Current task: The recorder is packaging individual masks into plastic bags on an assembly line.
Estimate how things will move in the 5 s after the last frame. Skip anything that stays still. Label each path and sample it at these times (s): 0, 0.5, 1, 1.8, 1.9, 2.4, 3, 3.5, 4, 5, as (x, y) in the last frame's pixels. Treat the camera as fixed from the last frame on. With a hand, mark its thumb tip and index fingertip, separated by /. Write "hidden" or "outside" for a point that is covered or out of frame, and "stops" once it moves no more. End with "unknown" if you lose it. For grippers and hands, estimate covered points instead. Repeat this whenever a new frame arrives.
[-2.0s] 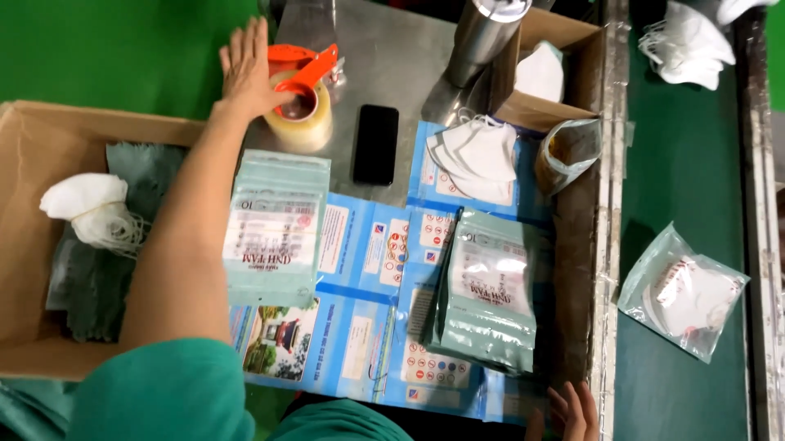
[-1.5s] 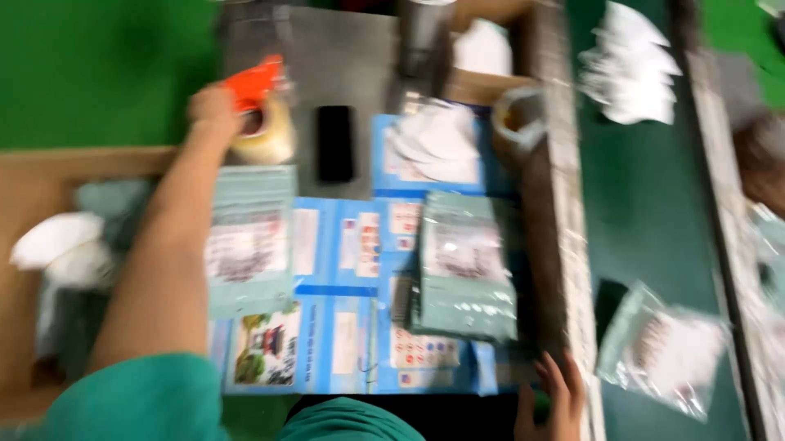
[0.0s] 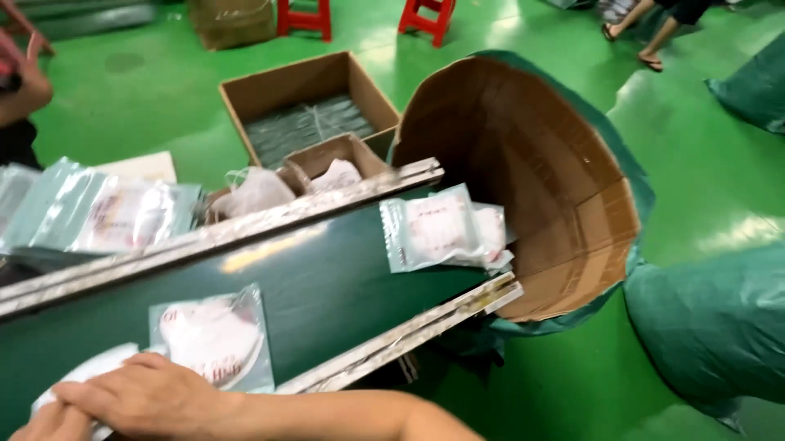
stack of white masks: (83, 380) (75, 424) outside outside outside outside outside outside outside outside
right hand: (113, 424)/(74, 389) outside/(69, 375) outside/(40, 380) (123, 420)/(102, 412) (129, 420)/(110, 418) outside outside outside outside unknown

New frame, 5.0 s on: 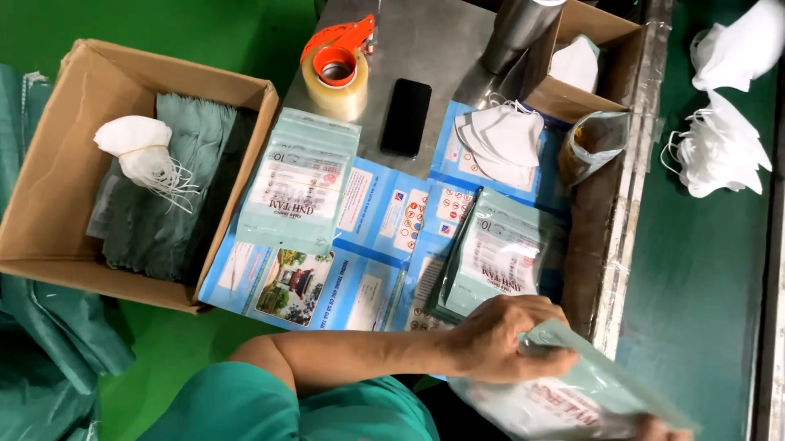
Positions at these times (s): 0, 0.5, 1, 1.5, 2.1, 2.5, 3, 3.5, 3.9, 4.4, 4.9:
stack of white masks: (540, 402) outside outside outside stops
green and clear plastic mask bag: (564, 390) outside outside outside stops
stack of white masks: (721, 149) (721, 149) (712, 147) outside outside outside (638, 416) (522, 328) (534, 361) (567, 403) (577, 364)
green and clear plastic mask bag: (500, 257) (500, 257) (500, 257) (500, 257) (500, 257) (500, 257) (510, 267) (539, 255) (569, 282) (595, 320) (581, 310)
left hand: (566, 359)/(554, 354) (640, 393)/(651, 353) (700, 181)/(702, 175) (671, 439)/outside outside/(715, 410) outside/(690, 407) (487, 311)/(499, 304) (503, 288)/(537, 286) (547, 356)/(551, 351) (547, 336)/(561, 342) (565, 362)/(563, 330)

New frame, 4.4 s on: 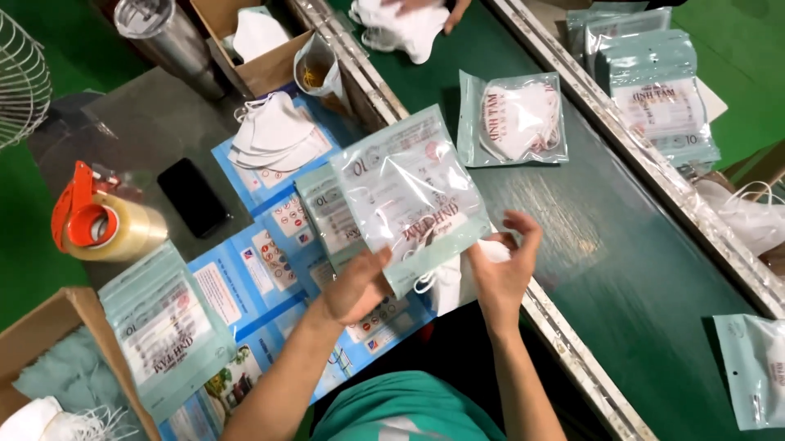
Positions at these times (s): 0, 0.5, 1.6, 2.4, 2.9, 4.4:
orange tape dispenser with tape roll: (104, 222) (104, 222) (104, 222) (104, 222) (135, 223) (133, 240)
stack of white masks: (456, 267) (433, 238) (467, 284) hidden hidden hidden
green and clear plastic mask bag: (411, 198) (399, 201) (464, 272) hidden hidden hidden
left hand: (387, 247)/(417, 232) (430, 242)/(417, 221) (414, 228)/(417, 221) (364, 232)/(343, 189) (116, 229)/(80, 208) (312, 80)/(306, 75)
right hand: (462, 240)/(497, 216) (464, 239)/(494, 220) (526, 249)/(538, 240) unknown

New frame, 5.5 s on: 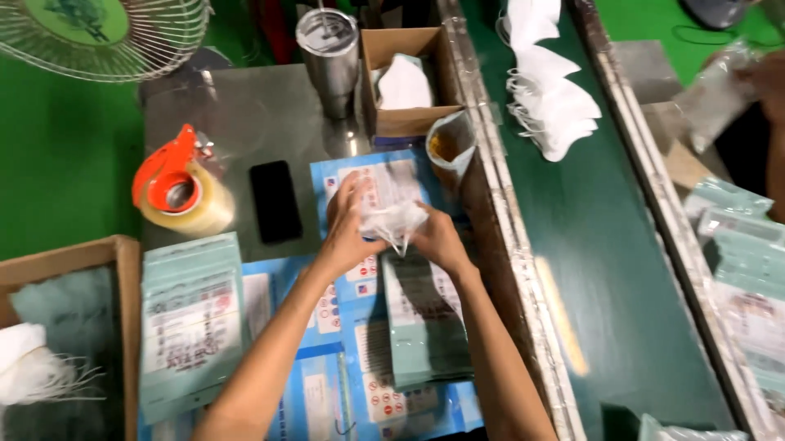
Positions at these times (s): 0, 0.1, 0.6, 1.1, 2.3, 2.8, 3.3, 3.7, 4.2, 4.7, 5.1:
stack of white masks: (392, 223) (377, 226) (349, 229) (371, 226) (487, 345) (633, 424) (614, 369) (584, 365) (580, 361) (627, 421) outside
left hand: (391, 244)/(366, 182) (371, 252)/(327, 185) (365, 250)/(358, 228) (397, 265)/(385, 222) (508, 383)/(507, 355) outside/(693, 412) (605, 384)/(645, 332) (588, 386)/(616, 351) (588, 399)/(600, 365) outside/(668, 384) outside/(652, 415)
right hand: (402, 233)/(417, 192) (388, 241)/(398, 200) (482, 295)/(515, 255) outside outside outside (664, 423)/(699, 388) outside outside outside/(704, 436) outside

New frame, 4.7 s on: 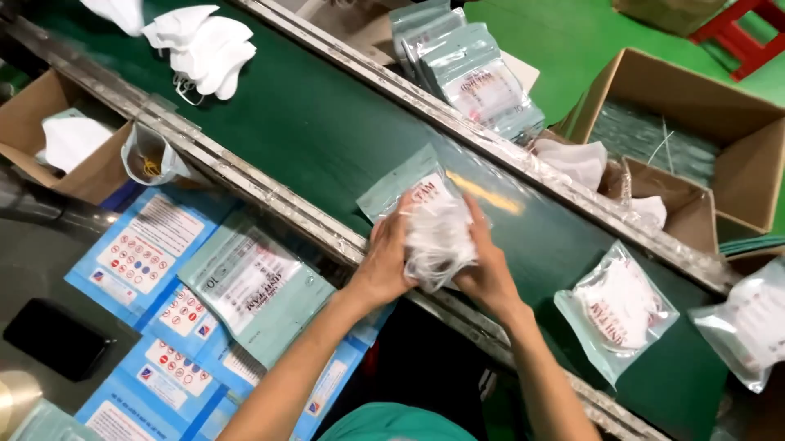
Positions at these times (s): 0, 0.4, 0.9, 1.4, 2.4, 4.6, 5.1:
stack of white masks: (438, 239) (458, 253) (334, 274) (292, 295) (300, 266) hidden hidden
green and clear plastic mask bag: (255, 288) (255, 288) (237, 284) (209, 292) (215, 238) hidden hidden
stack of white masks: (206, 49) (206, 49) (206, 49) (206, 49) (206, 49) (206, 44) (377, 167)
left hand: (430, 275)/(407, 197) (429, 285)/(421, 226) (291, 305)/(292, 295) (262, 293)/(266, 272) (282, 280)/(271, 258) (247, 82)/(231, 55) (340, 198)/(302, 105)
right hand: (452, 281)/(463, 206) (473, 270)/(472, 238) (354, 258)/(346, 239) (303, 279)/(308, 259) (342, 278)/(337, 276) unknown

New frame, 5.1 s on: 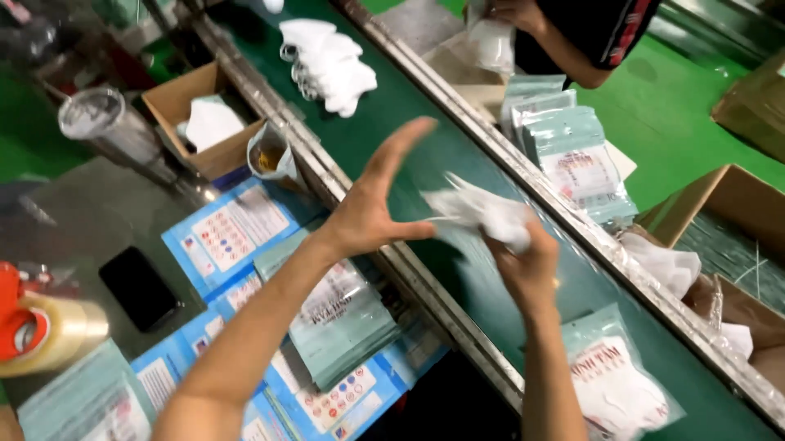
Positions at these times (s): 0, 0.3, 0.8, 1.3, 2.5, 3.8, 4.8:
stack of white masks: (483, 213) (484, 244) (492, 253) (482, 256) (354, 309) (397, 277) (454, 376)
green and clear plastic mask bag: (331, 312) (331, 312) (331, 312) (331, 312) (318, 302) (399, 276) (457, 364)
left hand: (440, 232)/(434, 143) (462, 271)/(467, 209) (477, 277)/(470, 210) (448, 280)/(436, 221) (355, 335)/(352, 334) (434, 386)/(434, 368) (401, 330)/(399, 324)
right hand: (471, 233)/(483, 208) (471, 276)/(510, 215) (480, 274)/(547, 215) (500, 268)/(503, 241) (381, 317)/(387, 302) (443, 309)/(444, 296) (496, 316)/(498, 320)

